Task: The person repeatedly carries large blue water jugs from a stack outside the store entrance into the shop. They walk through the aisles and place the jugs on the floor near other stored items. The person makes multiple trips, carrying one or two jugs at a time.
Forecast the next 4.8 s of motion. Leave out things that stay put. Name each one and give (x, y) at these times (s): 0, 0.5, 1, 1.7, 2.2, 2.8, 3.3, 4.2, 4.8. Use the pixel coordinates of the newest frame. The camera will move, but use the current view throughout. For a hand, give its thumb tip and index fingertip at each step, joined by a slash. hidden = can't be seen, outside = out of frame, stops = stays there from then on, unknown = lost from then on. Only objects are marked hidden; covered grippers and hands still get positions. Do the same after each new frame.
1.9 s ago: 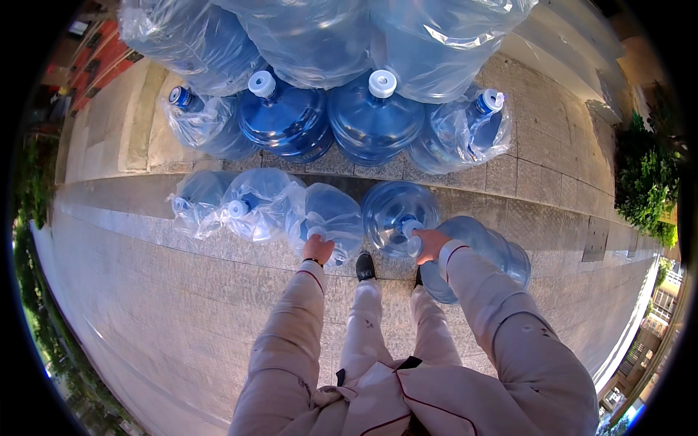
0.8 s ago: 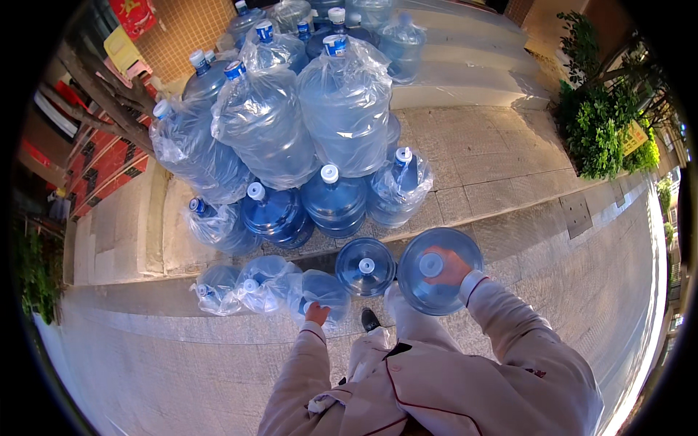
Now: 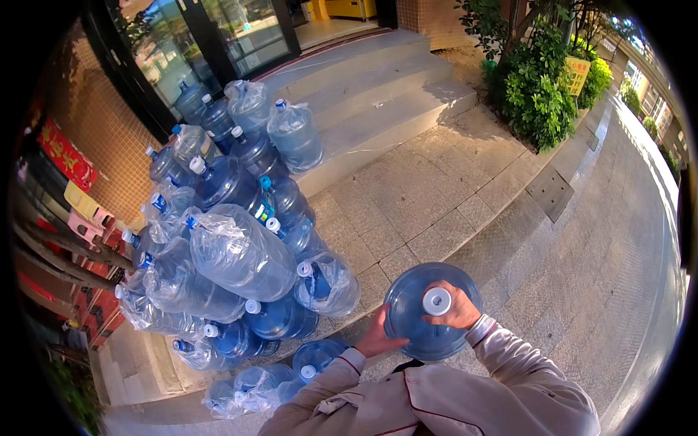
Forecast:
blue water jug with white cap: (433, 310) (467, 220) (440, 108) (421, 37) (405, 30) outside outside outside outside
left hand: (406, 339)/(387, 304) (450, 245)/(449, 215) (452, 131)/(442, 111) (427, 50)/(425, 40) (367, 64)/(359, 63) (356, 17)/(347, 19) outside/(358, 2) outside outside
right hand: (426, 321)/(428, 293) (456, 225)/(457, 201) (436, 105)/(437, 91) (421, 43)/(415, 29) (401, 30)/(404, 27) outside outside outside outside

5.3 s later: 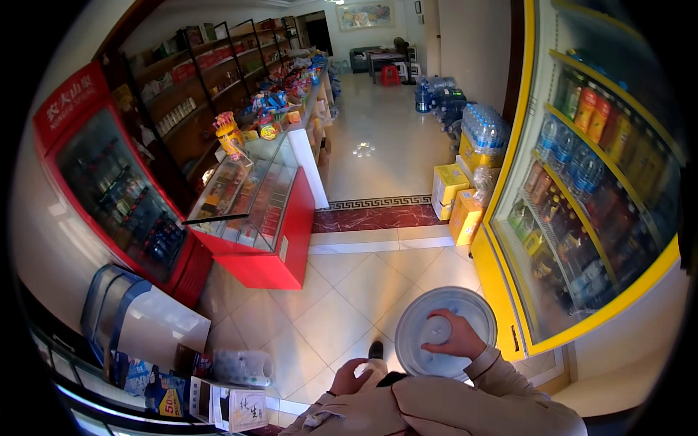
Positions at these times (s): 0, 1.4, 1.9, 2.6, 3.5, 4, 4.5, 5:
blue water jug with white cap: (445, 332) (400, 118) (395, 95) (385, 78) (366, 67) (354, 74) (345, 88) (348, 95)
left hand: (372, 373)/(367, 359) (360, 147)/(359, 145) (381, 106)/(381, 107) (364, 98)/(364, 100) (365, 68)/(362, 67) (352, 75)/(349, 77) (338, 102)/(339, 106) (334, 112)/(336, 115)
right hand: (425, 350)/(431, 320) (392, 121)/(399, 113) (390, 99)/(395, 92) (381, 80)/(383, 76) (365, 70)/(362, 69) (352, 77)/(349, 77) (343, 90)/(340, 91) (346, 97)/(342, 98)

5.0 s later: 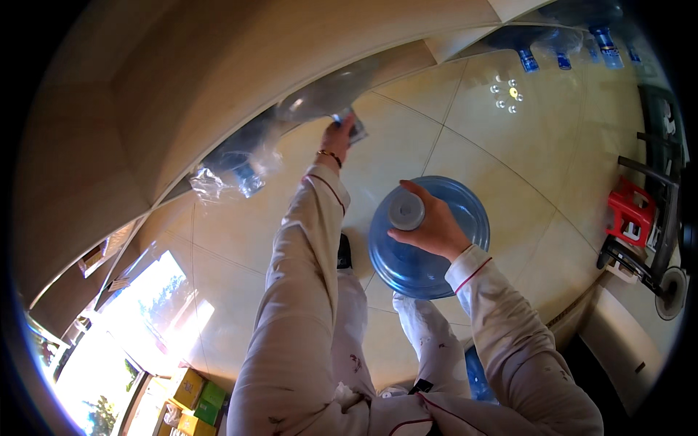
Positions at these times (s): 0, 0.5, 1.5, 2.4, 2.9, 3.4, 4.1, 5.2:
blue water jug with white cap: (429, 235) (475, 255) (527, 346) outside outside outside (110, 406) (94, 382)
clear uncapped empty water jug: (325, 98) (395, 138) (432, 246) outside outside (158, 434) (123, 406) (106, 387)
plastic-wrapped water jug: (237, 161) (237, 161) (267, 189) outside outside outside outside (131, 416)
left hand: (354, 117)/(354, 124) (450, 203)/(454, 210) (311, 242)/(307, 228) outside outside outside outside (140, 415)/(137, 411)
right hand: (395, 231)/(404, 183) (430, 264)/(446, 217) (500, 356)/(522, 320) outside outside outside/(139, 427) (119, 410)/(108, 399) (100, 386)/(95, 379)

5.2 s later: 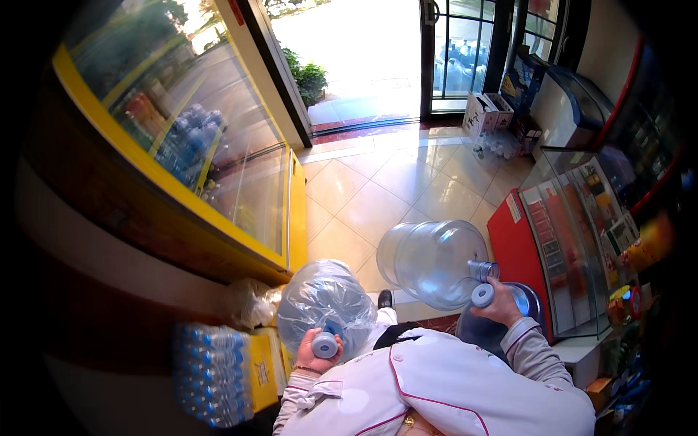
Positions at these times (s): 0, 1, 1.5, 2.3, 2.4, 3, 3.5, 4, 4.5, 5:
blue water jug with white cap: (499, 322) (435, 111) (408, 72) (392, 50) (391, 49) (383, 38) (389, 44) (390, 42) (388, 46) (392, 52)
clear uncapped empty water jug: (433, 262) (384, 100) (371, 73) (379, 48) (380, 47) (386, 36) (387, 41) (385, 38) (386, 43) (391, 48)
plastic-wrapped water jug: (326, 310) (324, 118) (322, 79) (333, 43) (333, 42) (337, 37) (340, 43) (350, 39) (352, 43) (357, 47)
left hand: (318, 328)/(334, 333) (315, 124)/(326, 127) (316, 82)/(325, 84) (327, 44)/(333, 46) (328, 42)/(333, 44) (333, 37)/(336, 39) (337, 42)/(340, 45) (345, 39)/(349, 40) (348, 43)/(351, 45) (354, 46)/(356, 48)
right hand: (474, 310)/(484, 282) (411, 114)/(414, 104) (391, 76)/(397, 72) (385, 49)/(394, 50) (386, 48)/(395, 49) (384, 35)/(394, 37) (388, 41)/(397, 42) (388, 39)/(395, 40) (387, 44)/(394, 44) (391, 49)/(396, 50)

